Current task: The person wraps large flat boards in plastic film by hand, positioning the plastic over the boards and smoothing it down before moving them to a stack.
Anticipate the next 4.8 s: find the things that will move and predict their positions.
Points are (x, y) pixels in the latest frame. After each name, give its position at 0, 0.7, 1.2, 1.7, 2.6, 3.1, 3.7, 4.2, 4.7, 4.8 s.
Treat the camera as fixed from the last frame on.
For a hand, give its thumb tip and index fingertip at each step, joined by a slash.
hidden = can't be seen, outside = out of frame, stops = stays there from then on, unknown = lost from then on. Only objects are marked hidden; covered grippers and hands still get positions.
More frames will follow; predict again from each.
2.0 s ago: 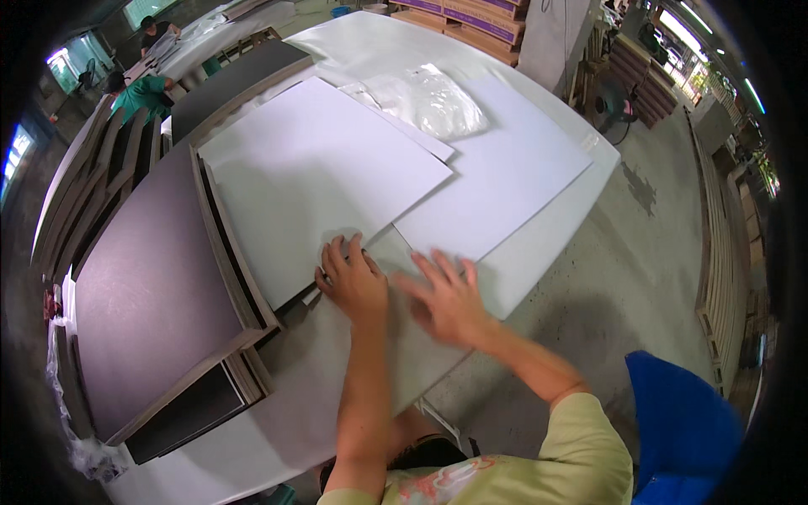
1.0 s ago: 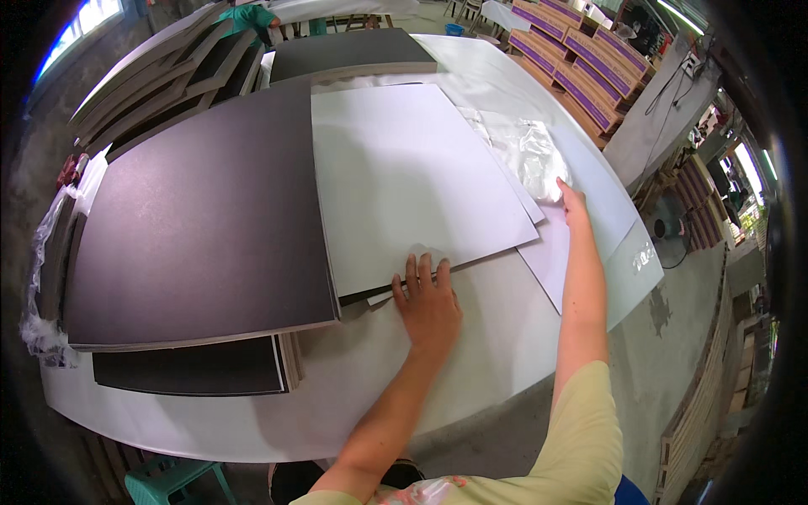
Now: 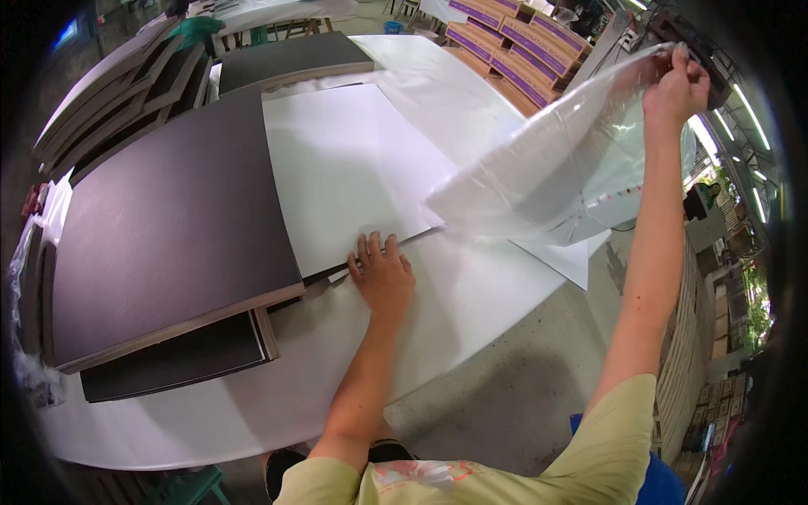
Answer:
clear plastic packaging bag: (568, 164) (544, 174) (486, 185) (457, 227) (426, 235) (421, 232) (427, 235) (458, 248) (466, 258) (454, 264)
folded bundle of translucent plastic film: (562, 170) (544, 182) (486, 192) (457, 231) (426, 238) (421, 235) (426, 237) (457, 248) (465, 261) (453, 267)
thin string: hidden hidden hidden hidden (530, 148) (526, 139) (522, 129) (466, 132) (381, 144) (381, 144)
left hand: (400, 258)/(388, 236) (389, 239)/(432, 231) (407, 252)/(417, 244) (413, 254)/(394, 213) (360, 260)/(352, 242) (347, 256)/(332, 238) (365, 255)/(357, 238) (436, 277)/(438, 257) (430, 265)/(416, 229) (422, 261)/(415, 229)

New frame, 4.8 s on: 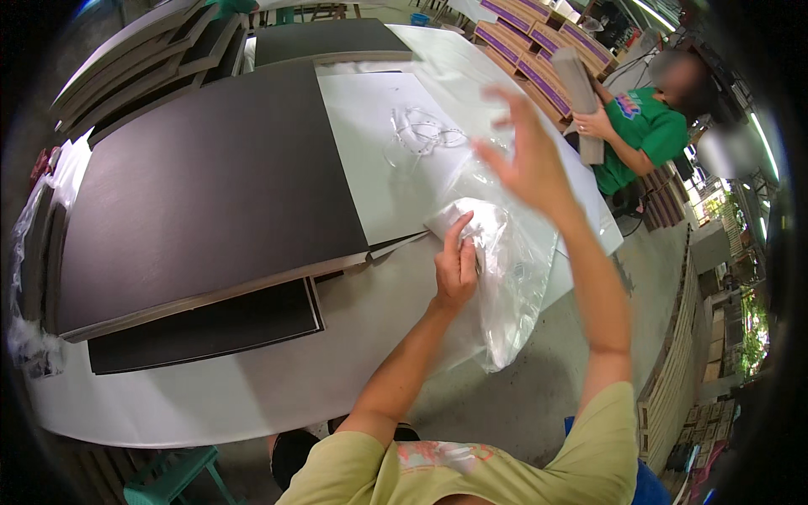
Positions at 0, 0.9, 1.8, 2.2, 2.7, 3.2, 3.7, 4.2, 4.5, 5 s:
clear plastic packaging bag: (499, 252) (507, 234) (572, 333) (551, 299) (497, 351) (427, 418) (344, 423) (329, 462) (264, 491) (185, 493)
folded bundle of translucent plastic film: (499, 255) (516, 235) (598, 347) (606, 349) (674, 393) (671, 153) (478, 220) (459, 404) hidden hidden
left hand: (469, 247)/(466, 216) (467, 248)/(477, 234) (443, 220)/(450, 215) (409, 207)/(421, 220) (416, 258)/(429, 263) (352, 486)/(342, 459) (296, 489)/(293, 486) (309, 498)/(307, 492) outside/(227, 501) outside
right hand: (487, 144)/(492, 97) (480, 279)/(512, 223) (681, 381)/(710, 363) (692, 436)/(707, 419) unknown

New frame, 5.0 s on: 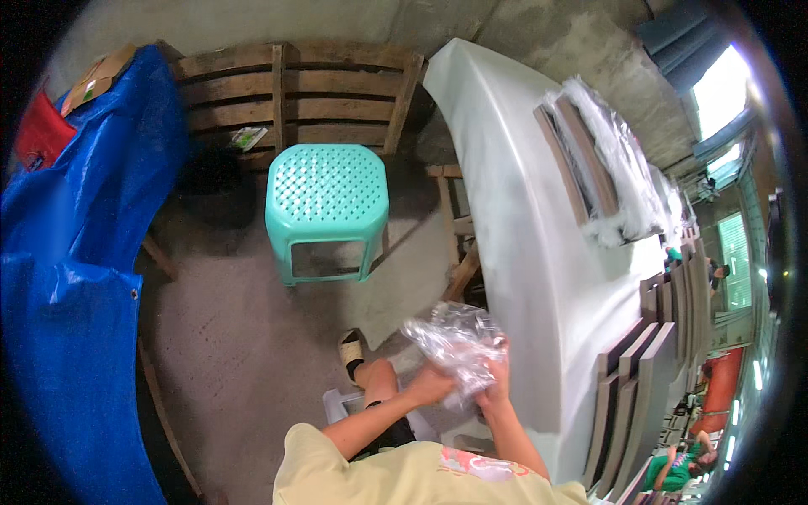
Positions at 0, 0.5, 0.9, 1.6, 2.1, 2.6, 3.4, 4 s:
clear plastic packaging bag: (457, 347) (336, 334) (278, 343) (233, 138) (210, 179) stops
left hand: (461, 379)/(463, 356) (327, 319)/(336, 315) (259, 323)/(269, 323) (50, 159)/(39, 151) (94, 141)/(88, 133) (163, 205)/(168, 196) (155, 273)/(164, 262) (299, 356)/(313, 345)
right hand: (480, 358)/(487, 330) (352, 392)/(318, 347) (267, 358)/(244, 340) (222, 143)/(228, 124) (263, 154)/(269, 138) (292, 168)/(308, 156) (290, 422)/(297, 422) (326, 474)/(329, 473)

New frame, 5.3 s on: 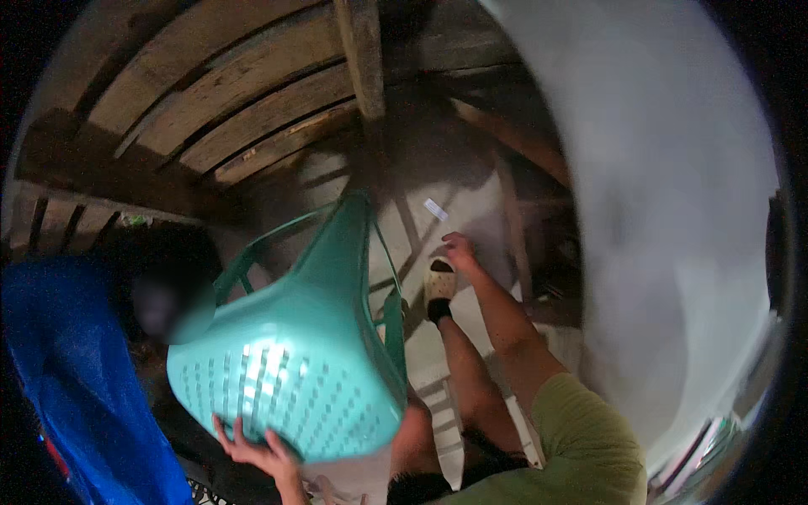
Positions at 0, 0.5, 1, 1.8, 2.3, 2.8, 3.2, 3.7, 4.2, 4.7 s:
small white paper label: (436, 210) (432, 209) (441, 266) (149, 293) hidden hidden hidden hidden hidden hidden
left hand: (267, 429)/(234, 422) (275, 422)/(219, 419) (274, 432)/(241, 421) (290, 415)/(265, 395) (314, 435)/(266, 402) (332, 438)/(309, 409) outside (584, 502)/(592, 501) outside/(582, 504) outside
right hand: (444, 247)/(442, 238) (433, 219)/(442, 214) (449, 256)/(447, 255) (128, 295)/(145, 299) (227, 419)/(214, 406) outside outside/(491, 503) (448, 477)/(445, 471) (476, 500)/(473, 496) outside

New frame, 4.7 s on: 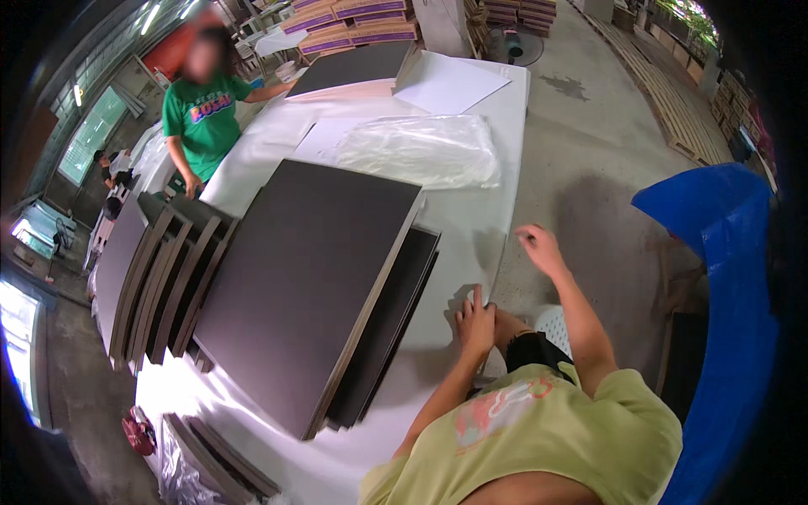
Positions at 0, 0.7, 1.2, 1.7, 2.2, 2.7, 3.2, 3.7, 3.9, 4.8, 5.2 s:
folded bundle of translucent plastic film: (423, 151) (410, 168) (422, 161) (431, 183) (450, 177) (450, 174) (466, 217) (497, 205) (493, 194) (504, 209) (498, 205)
left hand: (495, 321)/(489, 309) (505, 289)/(497, 284) (500, 285)/(488, 282) (453, 243)/(444, 246) (482, 219)/(462, 220) (484, 228)/(470, 216) (492, 261)/(484, 246) (547, 208)/(535, 194) (556, 192)/(536, 174) (530, 246)/(522, 251) (533, 238)/(516, 244)
right hand: (523, 239)/(519, 232) (455, 132)/(458, 121) (446, 117)/(440, 114) (515, 254)/(500, 253) (492, 217)/(470, 209) (476, 209)/(455, 191) (474, 102)/(474, 91) (528, 216)/(514, 217) (530, 216)/(516, 219) (543, 229)/(533, 234) (537, 214)/(531, 178)

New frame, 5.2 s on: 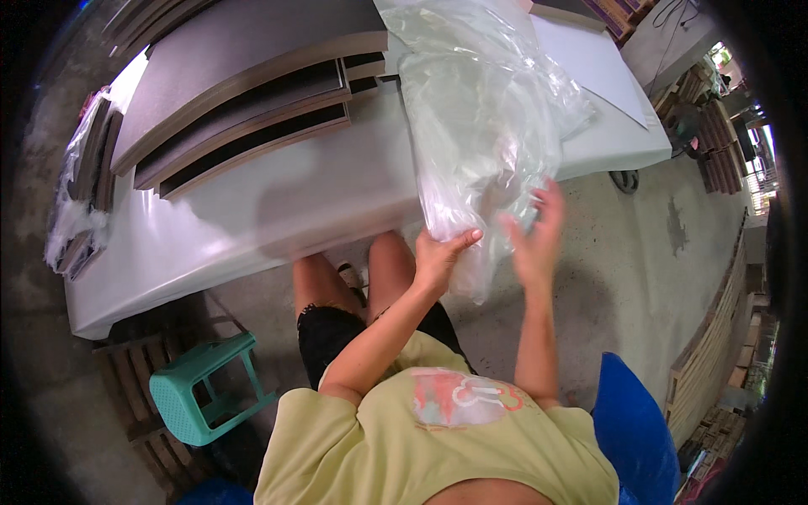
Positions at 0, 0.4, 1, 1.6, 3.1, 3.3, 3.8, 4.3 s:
folded bundle of translucent plastic film: (480, 158) (476, 141) (478, 130) (512, 144) (505, 131) (507, 133) (500, 102) (500, 99)
left hand: (475, 235)/(459, 221) (471, 218)/(465, 203) (466, 206)/(457, 196) (446, 180)/(441, 170) (509, 131)/(505, 85) (510, 119)/(502, 81) (437, 30)/(415, 4) (422, 22)/(413, 10)
right hand: (505, 218)/(548, 184) (476, 183)/(485, 173) (450, 180)/(471, 168) (593, 153)/(587, 149) (528, 222)/(545, 221) (528, 231)/(547, 229) (564, 172)/(568, 150) (541, 157)/(552, 137)

